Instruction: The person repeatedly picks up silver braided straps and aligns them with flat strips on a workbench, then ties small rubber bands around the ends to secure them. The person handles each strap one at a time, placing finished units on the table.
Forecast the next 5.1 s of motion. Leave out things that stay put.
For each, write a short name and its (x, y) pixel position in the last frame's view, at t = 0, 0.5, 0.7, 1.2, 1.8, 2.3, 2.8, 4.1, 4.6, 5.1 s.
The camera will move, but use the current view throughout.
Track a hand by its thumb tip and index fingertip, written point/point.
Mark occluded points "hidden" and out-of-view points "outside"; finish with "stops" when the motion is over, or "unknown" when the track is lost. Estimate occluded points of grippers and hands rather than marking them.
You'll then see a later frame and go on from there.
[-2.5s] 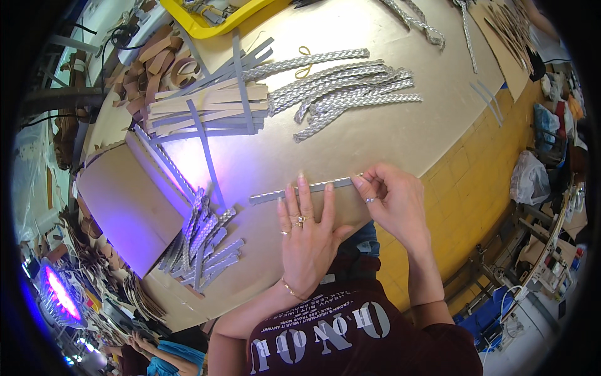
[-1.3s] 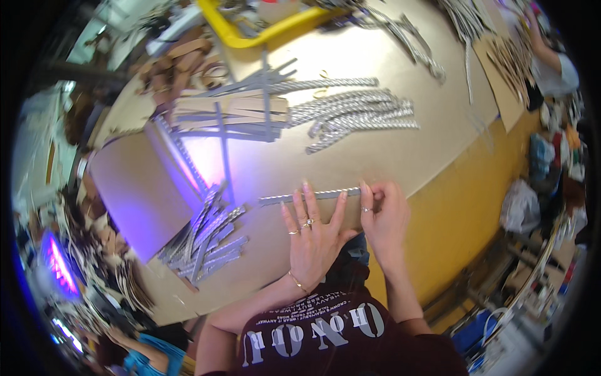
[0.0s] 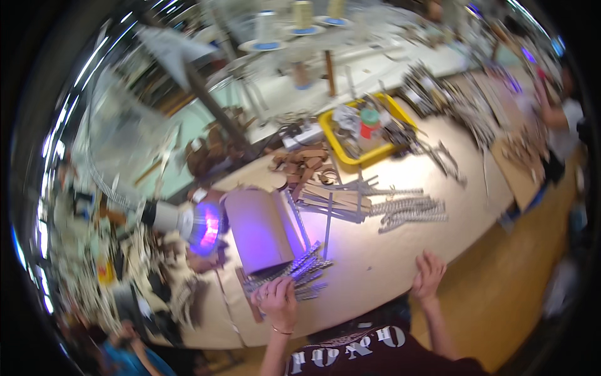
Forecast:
silver braided strap: (394, 192) (394, 192) (391, 190) (383, 241) (390, 263) (384, 264) (384, 264) (385, 261) (390, 264) (391, 263)
flat grey strip: (497, 215) (497, 215) (497, 215) (497, 215) (497, 215) (494, 214) (497, 211) (377, 264) stops
left hand: (299, 282)/(295, 278) (353, 302)/(352, 287) (347, 299)/(344, 285) (370, 303)/(373, 287) (382, 287)/(378, 262) (370, 267)/(372, 258) (384, 304)/(388, 295) (356, 278)/(352, 265) (358, 280)/(354, 266) (358, 283)/(355, 266)
right hand: (416, 275)/(418, 260) (404, 217)/(408, 209) (390, 194)/(392, 186) (393, 246)/(391, 238) (479, 231)/(486, 225) (496, 210)/(499, 215) (496, 207)/(502, 212) (375, 267)/(380, 267) (368, 264)/(374, 265) (367, 265)/(372, 266)

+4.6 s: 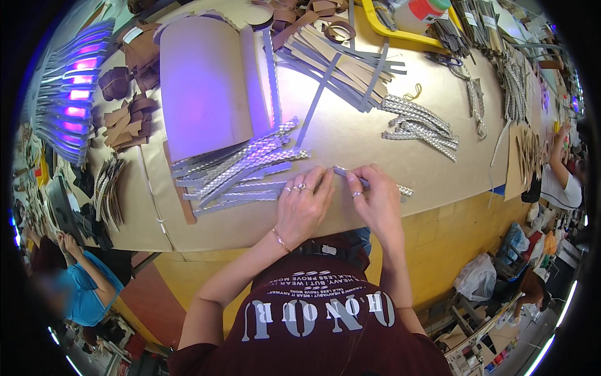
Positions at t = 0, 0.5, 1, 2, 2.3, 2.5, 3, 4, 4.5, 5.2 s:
silver braided strap: (373, 181) (373, 181) (370, 180) (361, 180) stops
left hand: (330, 190)/(331, 170) (328, 193)/(333, 171) (323, 193)/(328, 171) (348, 214)/(346, 171) (347, 214)/(348, 173) (352, 219)/(358, 178) (361, 223)/(365, 179) (366, 230)/(357, 175) (367, 225)/(365, 181) (373, 228)/(375, 181)
right hand: (351, 174)/(355, 178) (349, 175)/(353, 177) (362, 182)/(367, 186) (376, 184)/(381, 192) (382, 187)/(385, 193) (381, 187)/(384, 193) (386, 188)/(391, 196) (387, 188)/(394, 192) (387, 188)/(392, 193) (404, 192)/(405, 196)

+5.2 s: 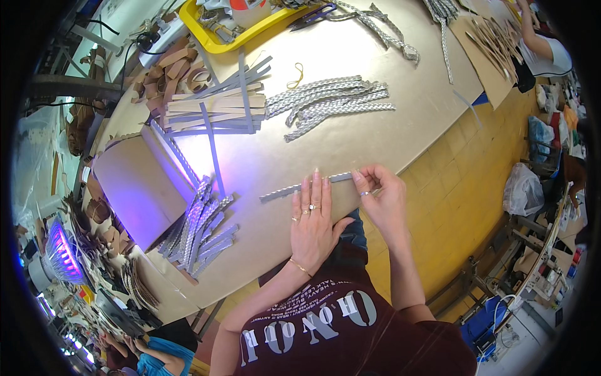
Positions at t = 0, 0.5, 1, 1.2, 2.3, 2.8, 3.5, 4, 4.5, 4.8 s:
silver braided strap: (311, 182) (311, 184) (311, 183) (310, 182) (313, 182) (274, 212) hidden hidden hidden hidden
flat grey strip: (311, 185) (311, 185) (311, 185) (310, 184) (313, 184) (274, 214) hidden hidden hidden hidden
silver braided strap: hidden hidden hidden hidden hidden (339, 106) (334, 173) (321, 171) (316, 172) (316, 172)
flat grey strip: (470, 107) (470, 107) (470, 107) (470, 107) (470, 107) (470, 107) (470, 107) (470, 107) (463, 106) (334, 219)
left hand: (351, 220)/(323, 178) (353, 218)/(328, 177) (348, 215)/(334, 176) (347, 219)/(328, 177) (346, 208)/(336, 175) (264, 224)/(259, 220) (331, 209)/(313, 173) (316, 212)/(288, 180) (322, 221)/(311, 197) (308, 230)/(304, 212)
right hand: (355, 175)/(361, 177) (355, 175)/(360, 175) (354, 193)/(352, 169) (359, 196)/(351, 171) (362, 175)/(368, 170) (339, 122)/(340, 109) (322, 165)/(327, 156) (467, 103)/(471, 103) (460, 107)/(464, 110) (336, 212)/(342, 211)

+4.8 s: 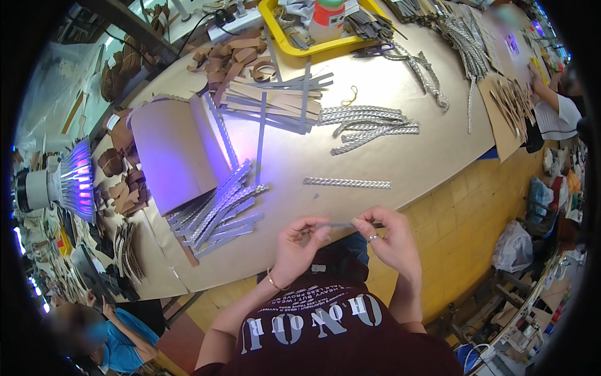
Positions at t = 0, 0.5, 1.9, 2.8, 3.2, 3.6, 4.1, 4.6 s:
flat grey strip: (357, 226) (344, 220) (345, 191) (349, 184) (347, 185) (348, 183) (344, 183) (353, 182)
left hand: (329, 232)/(327, 216) (323, 217)/(327, 208) (307, 204)/(311, 180) (307, 207)/(306, 181) (333, 215)/(324, 181) (333, 216)/(324, 181) (335, 217)/(335, 184) unknown
right hand: (358, 221)/(363, 221) (330, 221)/(333, 207) (323, 181)/(331, 184) (338, 184)/(342, 185) (344, 187)/(352, 189) (357, 186)/(364, 190) (356, 185)/(363, 188) (374, 188)/(379, 192)

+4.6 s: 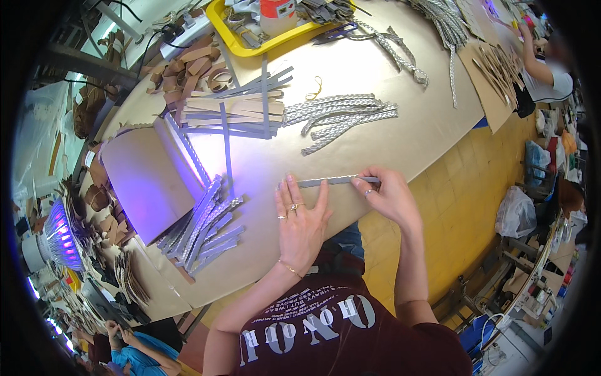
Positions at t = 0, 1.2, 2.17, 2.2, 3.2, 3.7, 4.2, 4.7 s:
silver braided strap: (329, 179) (326, 181) (327, 180) (327, 179) (190, 243) hidden hidden hidden
flat grey strip: (330, 181) (326, 183) (327, 183) (328, 181) (191, 245) hidden hidden hidden
grey strip with tan backing: hidden hidden hidden hidden hidden hidden (247, 113) (237, 96)
right hand: (356, 181)/(363, 185) (372, 179)/(375, 183) (372, 197)/(368, 175) (373, 196)/(371, 174) (281, 156)/(278, 144) (253, 104)/(252, 88) (229, 125)/(234, 108) (222, 103)/(226, 97)

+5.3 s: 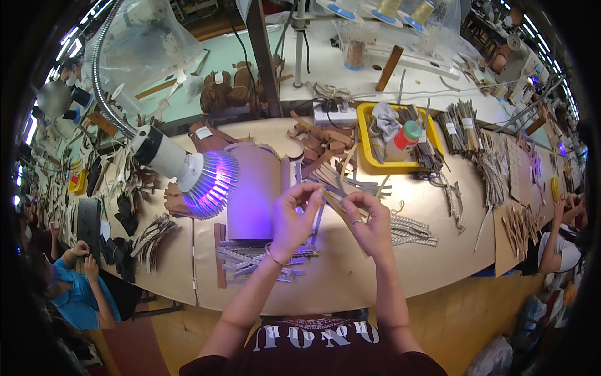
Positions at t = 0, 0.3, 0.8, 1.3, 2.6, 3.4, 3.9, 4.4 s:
grey strip with tan backing: (346, 219) (399, 230) (357, 253) (367, 267) (363, 269) (360, 268) (358, 277) (365, 272)
left hand: (319, 191)/(320, 183) (314, 181)/(312, 170) (339, 240)/(341, 233) (346, 258)/(354, 251) (347, 267)/(352, 256) (348, 267)/(351, 259) (329, 239)/(330, 237) (354, 274)/(357, 263)
right hand: (347, 203)/(348, 199) (395, 219)/(392, 219) (354, 253)/(354, 249) (363, 265)/(365, 261) (362, 267)/(362, 265) (357, 269)/(360, 263) (369, 287)/(368, 282) (365, 275)/(365, 270)

